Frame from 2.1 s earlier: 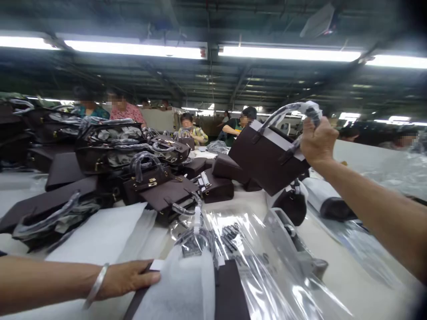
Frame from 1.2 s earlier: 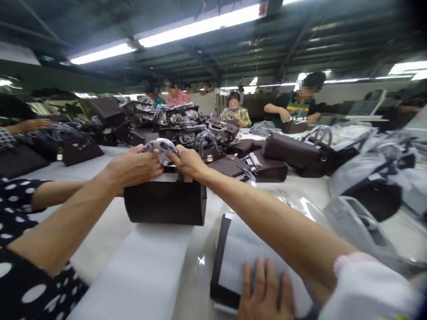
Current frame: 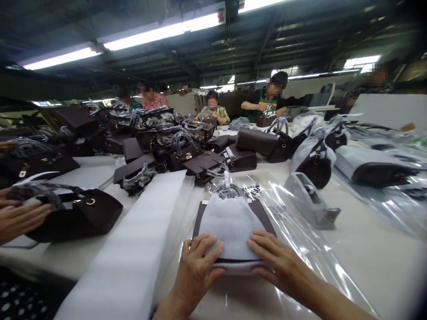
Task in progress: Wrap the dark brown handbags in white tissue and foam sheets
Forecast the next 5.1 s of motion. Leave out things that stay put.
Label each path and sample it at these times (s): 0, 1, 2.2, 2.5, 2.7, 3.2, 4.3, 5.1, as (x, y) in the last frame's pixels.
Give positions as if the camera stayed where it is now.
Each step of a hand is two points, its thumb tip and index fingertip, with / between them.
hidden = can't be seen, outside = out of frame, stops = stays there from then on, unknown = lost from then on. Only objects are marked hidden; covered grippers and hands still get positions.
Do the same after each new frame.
dark brown handbag: (232, 233) (238, 236) (256, 252) (254, 249) (257, 266) (258, 257) (253, 248) (250, 248)
white foam sheet: (231, 229) (226, 224) (250, 241) (251, 239) (251, 233) (261, 233) (259, 244) (262, 237)
left hand: (226, 267)/(224, 247) (226, 269)/(223, 251) (237, 289)/(233, 254) (234, 294)/(226, 244) (234, 296)/(211, 238) (235, 300)/(216, 230) (236, 277)/(238, 241) (276, 256)/(281, 249)
right hand: (256, 268)/(248, 246) (261, 271)/(267, 239) (258, 270)/(247, 259) (246, 263)/(237, 250) (253, 253)/(237, 240) (235, 229)/(232, 234) (296, 290)/(294, 289) (303, 284)/(304, 268)

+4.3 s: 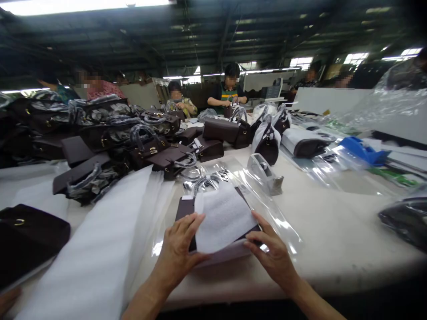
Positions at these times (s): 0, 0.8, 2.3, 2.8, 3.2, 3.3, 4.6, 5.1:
left hand: (203, 250)/(201, 219) (234, 223)/(238, 216) (238, 247)/(248, 238) (237, 230)/(244, 217) (241, 251)/(250, 245) (241, 249)/(251, 244) unknown
right hand: (249, 243)/(247, 244) (253, 237)/(253, 225) (258, 226)/(251, 222) (253, 240)/(250, 240) (255, 237)/(253, 235) (254, 236)/(253, 233) (275, 163)/(275, 166) (283, 173)/(283, 177)

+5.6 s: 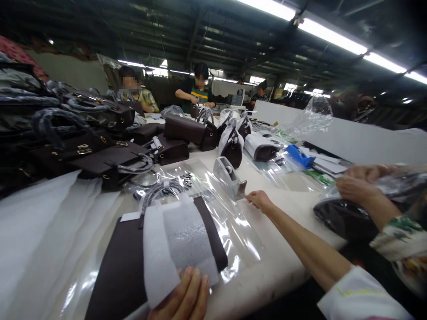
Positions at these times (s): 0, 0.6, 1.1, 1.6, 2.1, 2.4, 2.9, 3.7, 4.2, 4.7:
dark brown handbag: (159, 258) (164, 263) (163, 266) (162, 264) (161, 265) (163, 265) (163, 267) (166, 264) stops
strip of clear tape: (244, 197) (206, 297) (202, 292) (204, 305) outside outside (198, 315) (195, 301) (202, 294) (206, 296)
left hand: (196, 302)/(209, 285) (198, 317)/(207, 298) (194, 315)/(205, 300) (196, 318)/(204, 300) (195, 314)/(205, 301) outside/(205, 305) outside (191, 305)/(195, 302) (199, 307)/(204, 297) (202, 297)/(208, 286)
right hand: (248, 190)/(249, 193) (206, 298)/(208, 308) (205, 293)/(208, 302) (209, 319)/(207, 310) outside outside (204, 309)/(217, 287) (198, 298)/(207, 293) (203, 291)/(212, 296) (207, 298)/(221, 299)

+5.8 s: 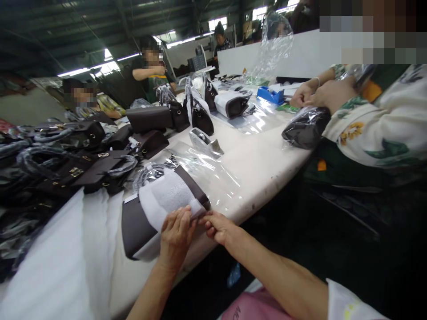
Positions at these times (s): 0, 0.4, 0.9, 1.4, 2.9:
left hand: (194, 219)/(193, 212) (192, 218)/(192, 211) (191, 218)/(193, 210) (191, 220)/(189, 210) (145, 260)/(142, 261)
right hand: (203, 212)/(202, 216) (204, 222)/(204, 217) (205, 212)/(206, 212) (201, 196)/(193, 189) (158, 243)/(148, 212)

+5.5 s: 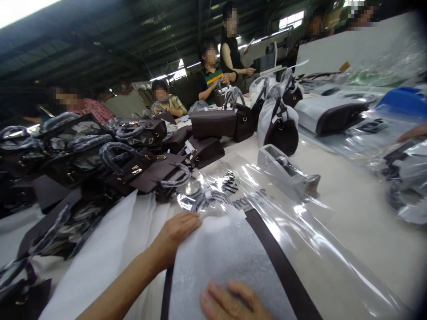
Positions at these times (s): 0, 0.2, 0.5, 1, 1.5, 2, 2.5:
dark brown handbag: (230, 271) (235, 290) outside outside outside outside outside
white foam sheet: (223, 267) (223, 282) (222, 311) outside outside outside outside
left hand: (200, 236)/(204, 229) (183, 254)/(196, 231) outside outside outside outside outside

